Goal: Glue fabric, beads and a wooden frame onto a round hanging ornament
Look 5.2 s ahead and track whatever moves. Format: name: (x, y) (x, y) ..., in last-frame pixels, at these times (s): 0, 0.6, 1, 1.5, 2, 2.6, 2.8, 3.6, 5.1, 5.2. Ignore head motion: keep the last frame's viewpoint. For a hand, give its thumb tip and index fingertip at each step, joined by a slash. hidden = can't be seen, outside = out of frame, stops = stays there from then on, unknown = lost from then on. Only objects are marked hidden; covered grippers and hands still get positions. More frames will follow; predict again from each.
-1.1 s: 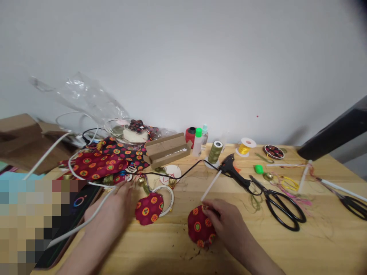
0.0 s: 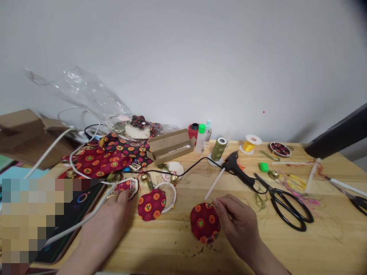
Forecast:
red cord: hidden hidden (163, 176) (189, 200) (192, 196) (263, 222) stops
black glue gun power cord: (177, 176) (177, 176) (177, 176) (177, 176) (177, 176) (177, 176) (177, 176) (177, 176) (167, 173) (167, 173)
left hand: (131, 198)/(133, 195) (148, 168)/(145, 169) (157, 167)/(158, 174) (187, 184)/(194, 189) (186, 187)/(193, 192) (171, 165)/(176, 163) (174, 168)/(181, 164) (176, 168)/(182, 164) (164, 177)/(161, 176) (164, 177)/(161, 177)
right hand: (216, 201)/(214, 212) (216, 205)/(213, 214) (212, 205)/(208, 214) (189, 207)/(190, 185) (198, 201)/(191, 194) (260, 215)/(249, 211) (254, 206)/(245, 198) (237, 206)/(232, 211) unknown

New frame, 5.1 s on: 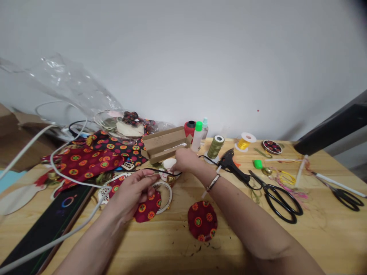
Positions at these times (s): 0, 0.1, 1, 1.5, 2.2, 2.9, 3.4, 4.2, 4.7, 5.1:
loose red fabric circle: (148, 206) (148, 206) (148, 206) (148, 206) (148, 206) (148, 206) (148, 206) (161, 201) (170, 207) (177, 212)
wooden ring with bell and tassel: (160, 197) (160, 197) (160, 197) (160, 197) (160, 197) (160, 197) (160, 197) (161, 176) (178, 191) (180, 192)
brass bell with green tassel: (170, 180) (170, 180) (170, 180) (167, 177) (184, 200) (269, 173) (268, 183) (271, 181) stops
black glue gun power cord: (163, 172) (163, 172) (176, 179) stops
left hand: (160, 176)/(156, 176) (160, 176)/(156, 176) (171, 190)/(164, 180) (169, 177)/(165, 172) (180, 205)/(182, 196) (160, 178)/(162, 170) (157, 167)/(159, 159) (160, 191)/(163, 189) (183, 212)/(190, 202) (138, 184)/(143, 170)

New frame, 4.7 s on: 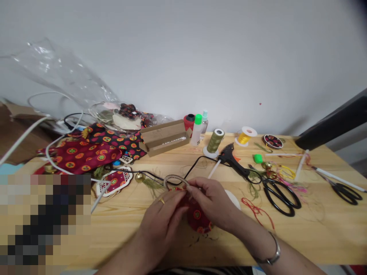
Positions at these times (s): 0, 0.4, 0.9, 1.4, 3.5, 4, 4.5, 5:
red fabric-covered disc: (200, 217) (200, 217) (200, 217) (200, 217) (200, 217) (200, 217) (204, 215) (190, 217)
loose red fabric circle: (167, 200) (174, 204) (173, 198) (182, 187) hidden outside outside outside
wooden ring with bell and tassel: (176, 184) (177, 185) (179, 181) (186, 173) hidden outside outside (307, 237)
black glue gun power cord: (175, 184) (175, 184) (175, 184) (175, 184) (174, 173) stops
left hand: (181, 205)/(188, 195) (136, 177)/(140, 163) (148, 177)/(144, 168) (143, 178)/(142, 169) (186, 185)/(193, 181) (198, 183)/(197, 184) (203, 202)/(205, 195) (190, 226)/(194, 216)
right hand: (189, 187)/(182, 195) (191, 185)/(188, 195) (191, 179)/(188, 188) (197, 172)/(194, 181) unknown

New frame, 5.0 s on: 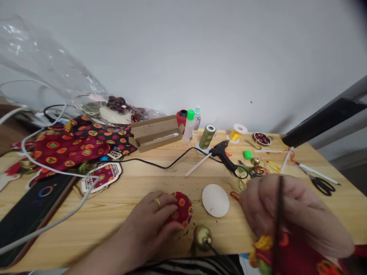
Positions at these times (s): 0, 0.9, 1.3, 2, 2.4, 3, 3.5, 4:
loose red fabric circle: (295, 256) (188, 193) (180, 199) (182, 191) (177, 181) (169, 176) (173, 180) (147, 179)
wooden ring with bell and tassel: hidden (188, 183) (182, 190) (184, 187) (179, 182) (172, 178) (176, 182) (179, 170)
plain pale disc: (216, 200) (216, 200) (216, 200) (216, 200) (217, 204) (210, 184) (208, 189) (205, 193)
left hand: (178, 220)/(183, 210) (160, 202)/(168, 191) (154, 197)/(158, 196) (176, 190)/(179, 188) (176, 181)/(175, 182) (168, 173)/(168, 172) (171, 178)/(173, 176) (146, 172)/(148, 173)
right hand: (280, 200)/(274, 214) (200, 176)/(197, 180) (190, 182)/(192, 189) (218, 199)/(215, 180) (215, 206)/(213, 188) (219, 176)/(215, 176) (185, 185)/(185, 191) (189, 173)/(193, 181)

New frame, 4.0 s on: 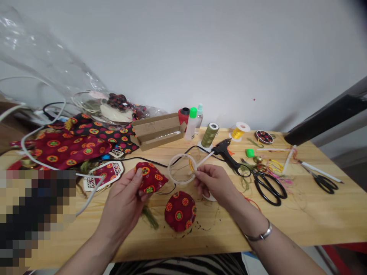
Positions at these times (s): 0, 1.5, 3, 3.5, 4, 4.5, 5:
loose red fabric circle: (150, 178) (193, 176) (192, 178) (192, 176) (192, 175) (192, 177) hidden
wooden ring with bell and tassel: (183, 169) (172, 165) stops
octagonal wood and red fabric ornament: (103, 176) (103, 177) (99, 200) (84, 199) stops
clear plastic bag of craft supplies: (82, 81) (82, 81) (82, 81) (82, 81) (75, 81) outside (190, 141)
left hand: (150, 170)/(152, 171) (146, 179)/(145, 176) (114, 211)/(125, 194) (144, 157)/(136, 135) (73, 82)/(76, 81) (75, 53)/(80, 69) (178, 137)/(173, 156)
right hand: (192, 172)/(196, 179) (202, 169)/(199, 165) (196, 176)/(191, 178) (194, 178)/(188, 182) (192, 178)/(187, 182) (192, 177)/(187, 180) (192, 187)/(190, 163)

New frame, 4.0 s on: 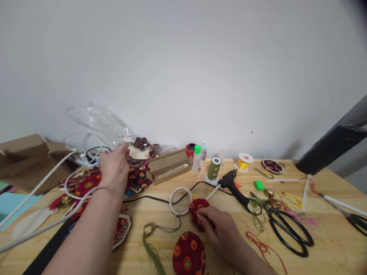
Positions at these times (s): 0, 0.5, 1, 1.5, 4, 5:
clear plastic bag of craft supplies: (118, 136) (116, 106) (195, 180) (206, 184) (211, 225) (155, 169)
thin pale wooden frames: hidden hidden (199, 195) (210, 186) hidden (185, 207)
left hand: (116, 137)/(117, 135) (125, 129)/(126, 136) (185, 178)/(182, 194) (178, 191)/(176, 178) (182, 233)/(179, 211) (144, 189)/(145, 172)
right hand: (201, 215)/(196, 220) (200, 214)/(196, 217) (198, 226)/(197, 199) (207, 213)/(206, 198) unknown

